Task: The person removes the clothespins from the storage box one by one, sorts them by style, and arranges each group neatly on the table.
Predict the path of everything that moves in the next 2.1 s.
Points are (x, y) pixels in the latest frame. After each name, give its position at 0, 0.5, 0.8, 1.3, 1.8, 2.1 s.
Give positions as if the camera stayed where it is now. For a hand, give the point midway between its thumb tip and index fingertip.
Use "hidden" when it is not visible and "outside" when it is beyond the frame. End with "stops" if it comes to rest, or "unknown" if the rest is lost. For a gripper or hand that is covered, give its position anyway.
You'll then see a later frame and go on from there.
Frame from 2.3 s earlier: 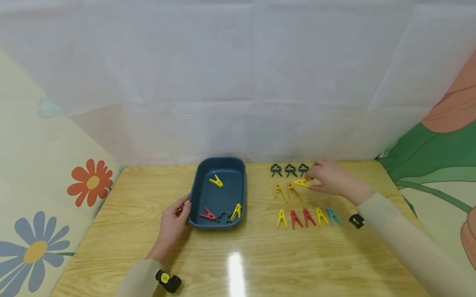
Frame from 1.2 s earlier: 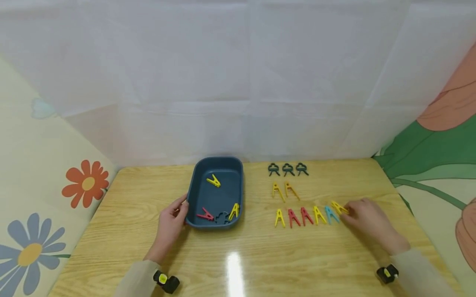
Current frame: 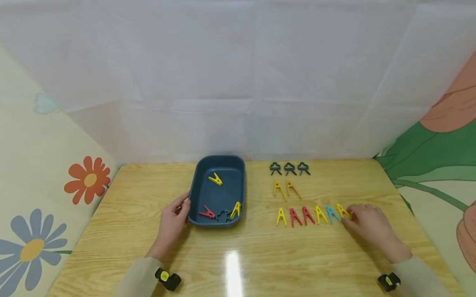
right hand: (327, 216) (322, 204) (302, 195) (266, 184) (230, 172) (216, 170)

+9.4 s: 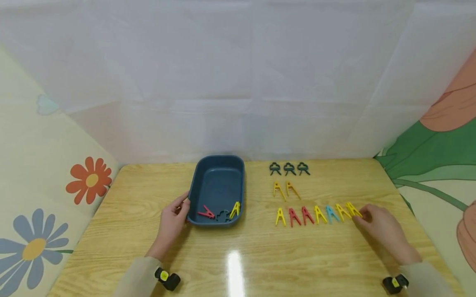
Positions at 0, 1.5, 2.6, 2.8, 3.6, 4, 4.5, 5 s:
right hand: (339, 215) (303, 192) (215, 199) (212, 206) (210, 212) (211, 210) (208, 207) (209, 207)

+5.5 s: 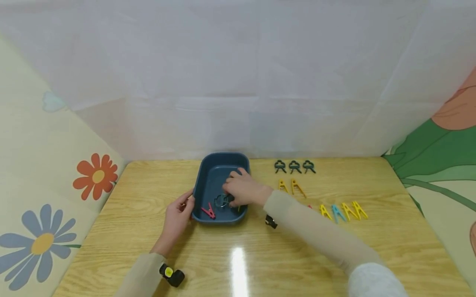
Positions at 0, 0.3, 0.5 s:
dark green clip: (222, 200) (230, 189) (240, 181)
right hand: (215, 200) (222, 190) (231, 183)

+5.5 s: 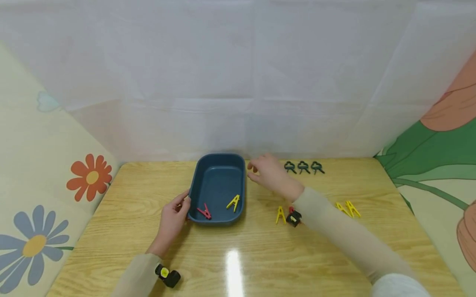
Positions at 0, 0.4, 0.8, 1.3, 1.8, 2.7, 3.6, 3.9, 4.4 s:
yellow clothespin: (234, 202) (234, 202) (230, 207) (226, 200) (223, 194) (221, 196) (231, 186) (244, 180) (273, 180)
right hand: (233, 172) (215, 188) (212, 201) (212, 208) (209, 202) (211, 203) (221, 187) (234, 185) (260, 183)

